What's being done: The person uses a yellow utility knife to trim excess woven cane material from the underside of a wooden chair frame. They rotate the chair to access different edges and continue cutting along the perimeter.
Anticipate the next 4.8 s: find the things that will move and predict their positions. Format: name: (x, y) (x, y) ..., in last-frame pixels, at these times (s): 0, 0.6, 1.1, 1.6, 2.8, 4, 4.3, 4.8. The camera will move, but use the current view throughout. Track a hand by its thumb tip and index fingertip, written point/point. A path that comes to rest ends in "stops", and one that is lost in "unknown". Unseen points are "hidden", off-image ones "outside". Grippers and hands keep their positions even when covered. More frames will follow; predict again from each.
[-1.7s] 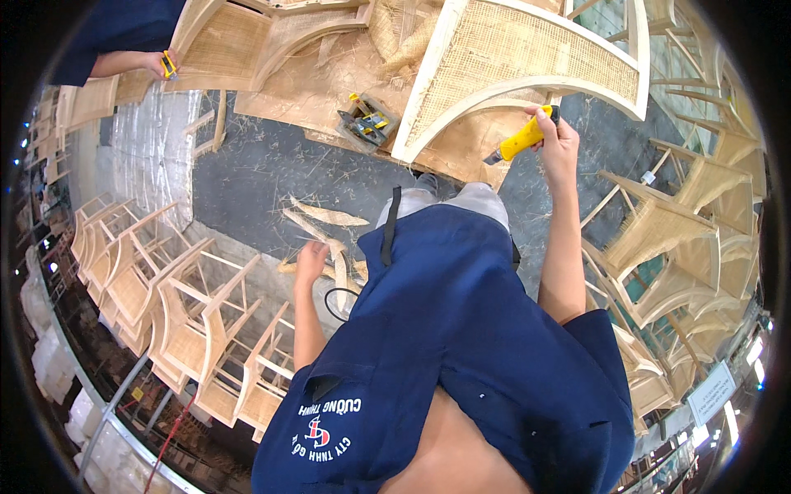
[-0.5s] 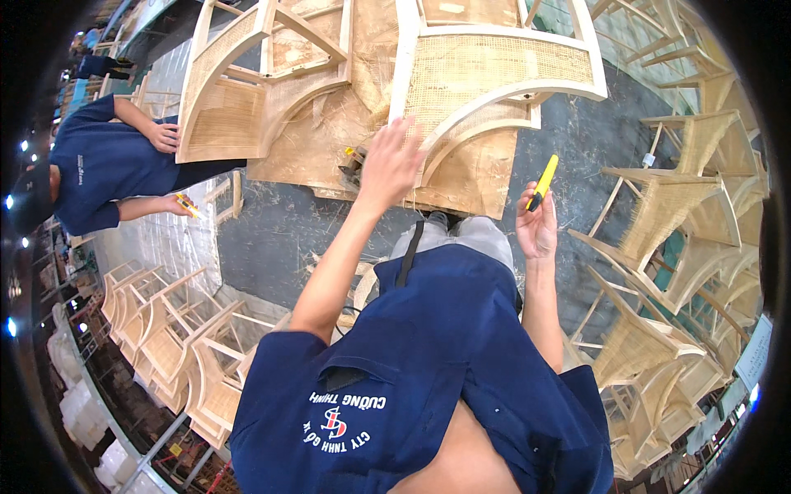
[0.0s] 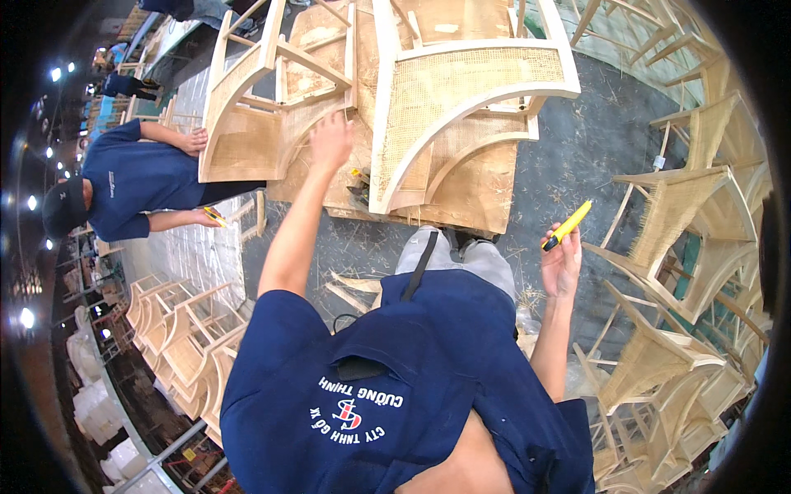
yellow utility knife: (567, 226) (531, 246) (463, 171) (413, 95) (413, 92) (401, 99) (400, 105) (404, 112)
left hand: (352, 121)/(340, 112) (364, 108)/(355, 104) (392, 97)/(401, 75) (398, 75)/(396, 73) (420, 49)/(384, 43) (405, 48)/(374, 44) (404, 49)/(377, 50) (406, 54)/(406, 50)
right hand: (566, 236)/(569, 219) (521, 249)/(532, 229) (450, 176)/(451, 172) (408, 108)/(422, 87) (416, 109)/(423, 84) (398, 114)/(411, 93) (398, 122)/(410, 99) (401, 129)/(412, 102)

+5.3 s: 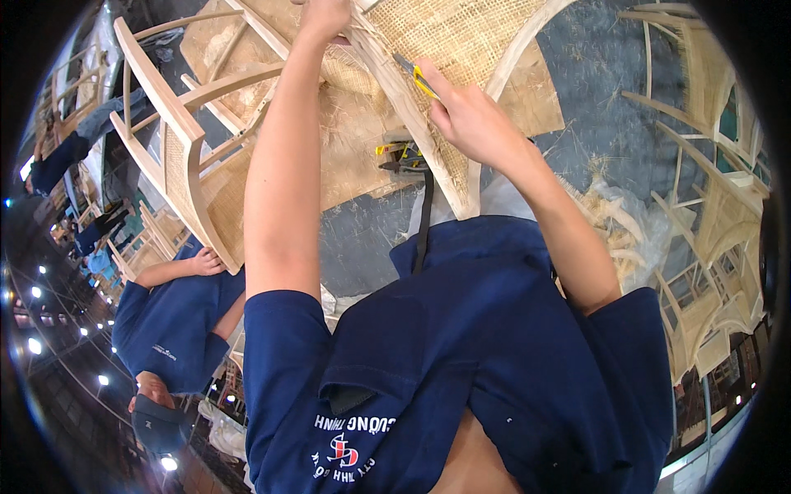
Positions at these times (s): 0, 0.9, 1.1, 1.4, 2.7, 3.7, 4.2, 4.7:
yellow utility knife: (423, 80) (439, 119) (438, 119) (442, 123) (464, 178) (478, 206) (624, 205) (609, 192)
left hand: outside outside outside outside outside outside (433, 161)/(429, 148) (441, 188)/(440, 177)
right hand: (436, 106)/(422, 62) (450, 146)/(441, 102) (450, 143)/(441, 99) (454, 150)/(448, 110) (472, 203)/(469, 163) (487, 228)/(484, 189) (618, 214)/(636, 184) (601, 199)/(617, 166)

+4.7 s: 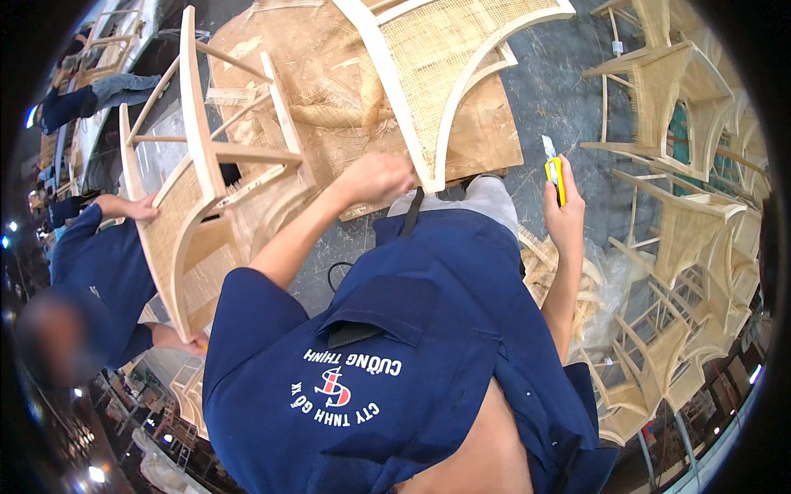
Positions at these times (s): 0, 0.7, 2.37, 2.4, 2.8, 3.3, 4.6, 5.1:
yellow utility knife: (556, 177) (550, 171) (563, 181) (562, 183) (572, 221) (564, 279) (642, 191) (631, 52)
left hand: (408, 179)/(407, 172) (418, 171)/(421, 159) (405, 60)/(380, 32) (408, 60)/(379, 34) (497, 37)/(449, 14) (521, 19)/outside (474, 31)/(466, 3) (483, 33)/(473, 5)
right hand: (549, 183)/(560, 155) (547, 178)/(554, 149) (557, 186)/(571, 163) (556, 188)/(570, 166) (566, 223)/(583, 206) (555, 279)/(575, 270) (640, 197)/(642, 178) (622, 47)/(627, 53)

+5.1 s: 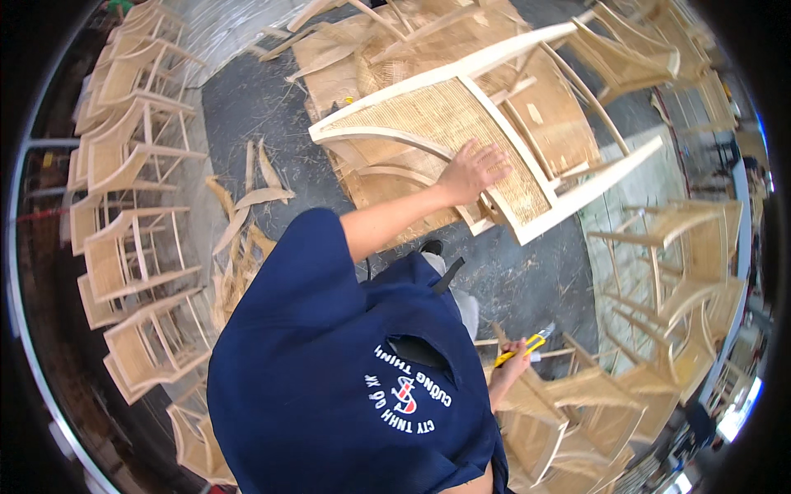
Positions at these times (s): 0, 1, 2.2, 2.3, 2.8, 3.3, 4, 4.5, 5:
yellow utility knife: (524, 347) (607, 177) (652, 162) (650, 148) (639, 151) (584, 135) (524, 125) (551, 240) (563, 234)
wooden chair with woven cane panels: (482, 136) (507, 130) (551, 158) (551, 150) (539, 156) (532, 139) (516, 138) (518, 134) (534, 150)
left hand: (485, 180)/(511, 167) (474, 205)/(456, 203) (522, 184)/(519, 170) (532, 187)/(518, 171) (559, 191)/(539, 170) (544, 224)/(543, 217) (541, 238)/(540, 228) (540, 203)/(535, 198) (549, 168)/(539, 159)
right hand: (525, 336)/(520, 343) (600, 170)/(598, 171) (654, 149)/(651, 148) (651, 134)/(646, 133) (641, 140)/(636, 133) (531, 191)/(531, 189) (517, 118)/(512, 122) (546, 240)/(547, 236) (556, 250)/(561, 237)

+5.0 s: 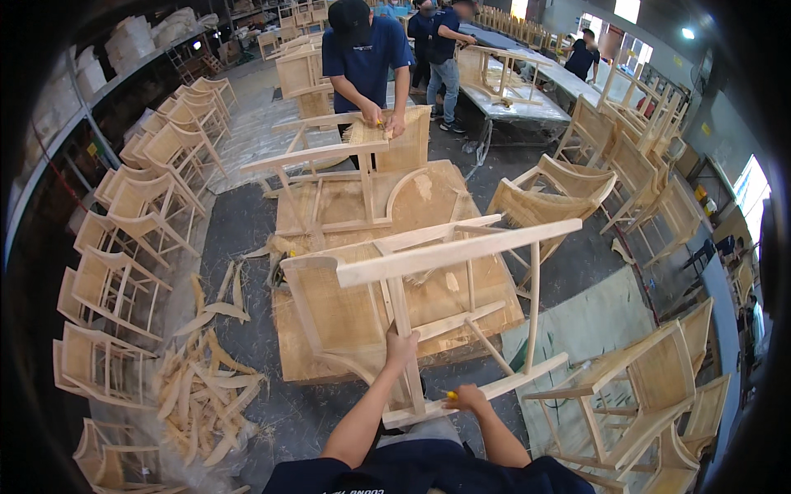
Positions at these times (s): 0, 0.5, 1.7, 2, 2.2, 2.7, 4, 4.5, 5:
yellow utility knife: (451, 396) (433, 348) (433, 346) (431, 374) (434, 376) (456, 360) (439, 213) (443, 219) (437, 294)
wooden chair with woven cane panels: (408, 315) (396, 289) (390, 298) (389, 317) (391, 317) (388, 303) (381, 310) (376, 312) (367, 330)
left hand: (414, 330)/(408, 322) (394, 355)/(379, 341) (399, 375)/(392, 367) (394, 398)/(391, 387) (393, 403)/(390, 392) (380, 399)/(380, 385) (310, 313)/(290, 303) (303, 333)/(302, 331) (355, 299)/(314, 280)
right hand: (437, 410)/(451, 400) (424, 354)/(440, 345) (443, 361)/(443, 345) (444, 388)/(444, 372) (442, 390)/(441, 376) (459, 375)/(461, 360) (426, 228)/(439, 216) (435, 231)/(445, 220) (441, 273)/(437, 275)

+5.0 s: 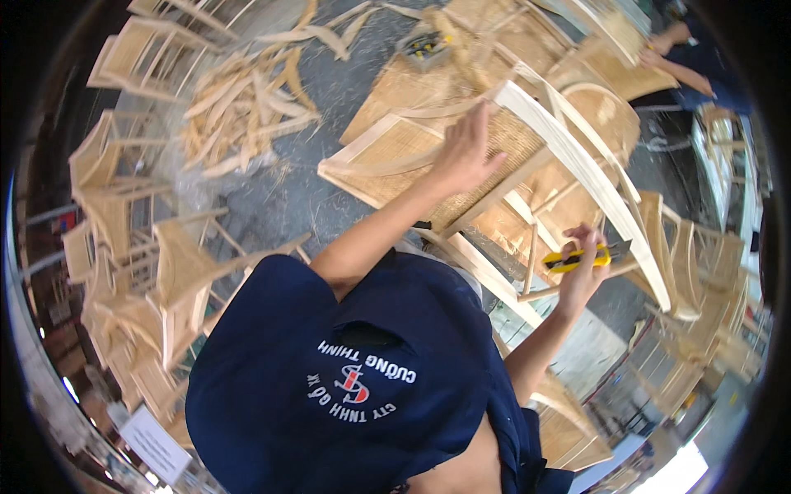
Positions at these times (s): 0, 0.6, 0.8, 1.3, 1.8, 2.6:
yellow utility knife: (583, 258) (523, 136) (411, 98) (393, 94) (417, 98) (437, 56)
wooden chair with woven cane panels: (488, 191) (494, 180) (494, 176) (483, 165) (486, 157) (478, 160)
left hand: (505, 154)/(485, 98) (524, 164)/(528, 158) (425, 114)/(432, 120) (403, 109)/(407, 109) (424, 105)/(421, 108) (439, 158)/(447, 161)
right hand: (592, 230)/(587, 225) (590, 154)/(577, 131) (586, 154)/(587, 158) (590, 183)/(582, 189) (567, 229)/(559, 231) (546, 260)/(540, 266)

